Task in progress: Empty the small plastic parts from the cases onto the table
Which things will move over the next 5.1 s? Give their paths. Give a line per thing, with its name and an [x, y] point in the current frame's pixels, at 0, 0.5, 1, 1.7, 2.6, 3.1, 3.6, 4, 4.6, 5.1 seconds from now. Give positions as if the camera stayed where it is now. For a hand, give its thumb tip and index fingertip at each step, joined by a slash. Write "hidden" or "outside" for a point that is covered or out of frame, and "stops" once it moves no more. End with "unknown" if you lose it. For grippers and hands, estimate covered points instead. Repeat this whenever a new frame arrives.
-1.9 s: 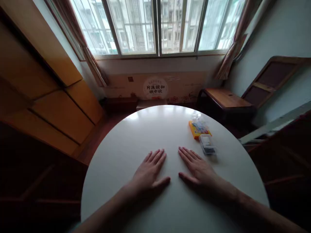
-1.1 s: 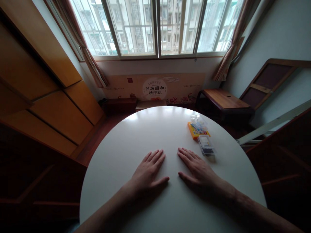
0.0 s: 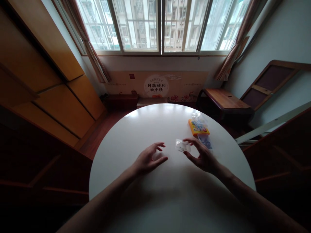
clear plastic case with a few yellow parts: [183, 146] [160, 146] [158, 144] [162, 148] [134, 147] [130, 144] [127, 137] stops
clear plastic case with dark brown parts: [206, 142] [206, 142] [206, 142] [206, 142] [206, 142] [204, 141] [182, 143] [166, 142] [163, 144] [164, 147]
left hand: [166, 158]/[165, 146] [162, 149]/[161, 146] [160, 147]/[160, 145] [162, 160]/[170, 147] [135, 156]/[131, 146] [131, 153]/[125, 142] [159, 153]/[157, 138] [170, 150]/[168, 141] [167, 151]/[166, 141] [165, 156]/[164, 142]
right hand: [186, 151]/[184, 141] [164, 151]/[159, 145] [166, 148]/[160, 142] [173, 146]/[166, 145] [174, 137]/[171, 133] [199, 144]/[208, 136] [184, 151]/[179, 139] [171, 150]/[164, 141] stops

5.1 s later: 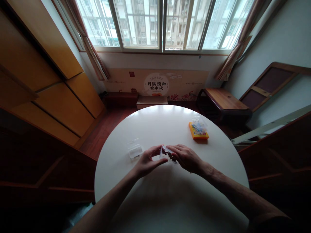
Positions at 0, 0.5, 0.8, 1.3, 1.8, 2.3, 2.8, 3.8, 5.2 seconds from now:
clear plastic case with dark brown parts: [167, 153] [165, 153] [167, 156] [170, 154] [162, 132] stops
clear plastic case with pale yellow parts: [200, 126] [200, 126] [200, 126] [200, 126] [200, 126] [200, 126] [198, 125] [193, 148] [163, 158]
clear plastic case with blue parts: [197, 124] [197, 124] [197, 124] [197, 124] [197, 124] [197, 124] [196, 125] [191, 153] [193, 153]
left hand: [167, 161]/[166, 147] [165, 164]/[165, 146] [168, 167]/[171, 149] [168, 166]/[172, 146] [159, 139]/[156, 129] [160, 139]/[154, 131] [162, 140]/[158, 135] [169, 167]/[170, 153] [167, 163]/[166, 153]
right hand: [172, 154]/[165, 148] [177, 155]/[173, 148] [179, 156]/[175, 151] [181, 151]/[178, 146] [164, 119]/[161, 119] [174, 124]/[173, 118] [195, 127]/[197, 118] [196, 158]/[189, 143] [169, 161]/[162, 153]

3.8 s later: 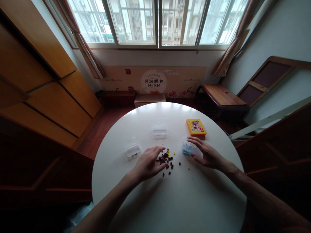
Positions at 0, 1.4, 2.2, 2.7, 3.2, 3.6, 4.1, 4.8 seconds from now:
clear plastic case with pale yellow parts: [190, 146] [160, 156] [163, 157] [164, 160] [166, 154] [167, 149] [175, 131] [174, 131]
left hand: [166, 165]/[167, 151] [164, 161]/[164, 151] [158, 166]/[161, 149] [161, 169]/[167, 153] [163, 166]/[163, 147] [164, 161]/[162, 143] [159, 158]/[158, 147] [160, 158]/[159, 147]
right hand: [193, 155]/[187, 141] [167, 159]/[159, 151] [173, 154]/[169, 151] [175, 152]/[170, 149] [173, 140]/[174, 139] [172, 142]/[172, 138] [179, 124]/[178, 125] [184, 141]/[182, 136]

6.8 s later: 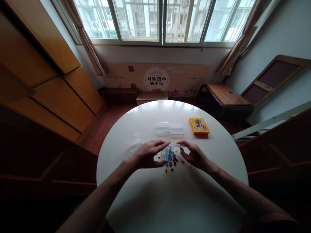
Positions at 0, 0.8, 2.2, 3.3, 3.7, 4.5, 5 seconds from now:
clear plastic case with blue parts: [167, 153] [168, 148] [144, 128] [146, 130] stops
orange plastic case with picture label: [199, 126] [199, 126] [198, 125] [200, 135] [189, 152] [172, 155] [171, 150]
left hand: [166, 162]/[174, 143] [164, 158]/[165, 141] [140, 132]/[138, 125] [161, 153]/[160, 143] [183, 148]/[186, 148] [165, 150]/[175, 147] [162, 147]/[170, 147]
right hand: [181, 150]/[176, 146] [182, 140]/[180, 138] [203, 128]/[203, 122] [199, 144]/[195, 126] [193, 172]/[183, 135] [178, 180]/[166, 139] [179, 163]/[176, 134]

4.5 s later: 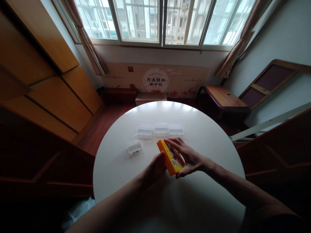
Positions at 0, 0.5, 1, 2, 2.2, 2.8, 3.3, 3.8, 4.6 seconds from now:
clear plastic case with a few yellow parts: [135, 148] [135, 148] [135, 148] [135, 148] [135, 148] [135, 148] [134, 147] [133, 147] [125, 131]
orange plastic case with picture label: [171, 156] [169, 152] [171, 149] [174, 156] [174, 149] [174, 145] [199, 132] [194, 127] [193, 129]
left hand: [163, 152]/[173, 148] [160, 149]/[169, 148] [165, 161]/[166, 138] [166, 172]/[182, 143] [163, 169]/[175, 141] [170, 169]/[171, 141] [144, 151]/[143, 145] [134, 155]/[127, 137] [126, 137]/[121, 127]
right hand: [177, 182]/[165, 140] [178, 164]/[175, 136] [181, 151]/[177, 145] [186, 148]/[184, 146] [188, 143]/[187, 142] [187, 140]/[184, 140] [208, 125]/[207, 126] [200, 121]/[200, 122] [198, 127]/[199, 122]

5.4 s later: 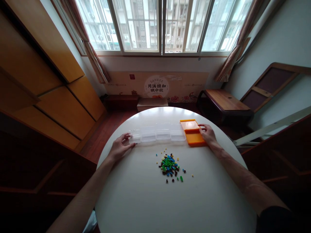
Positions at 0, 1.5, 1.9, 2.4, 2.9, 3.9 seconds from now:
pile of small colored plastic parts: [169, 165] [169, 165] [170, 169] [166, 170] [163, 172] hidden
left hand: [136, 143]/[130, 133] [169, 188]/[164, 150] [167, 174]/[169, 153] [160, 168]/[162, 149] [153, 166]/[156, 152] [124, 157]/[127, 152]
right hand: [199, 128]/[198, 126] [186, 189]/[191, 162] [169, 175]/[169, 150] [164, 168]/[162, 152] [159, 178]/[156, 157] [131, 172]/[129, 161]

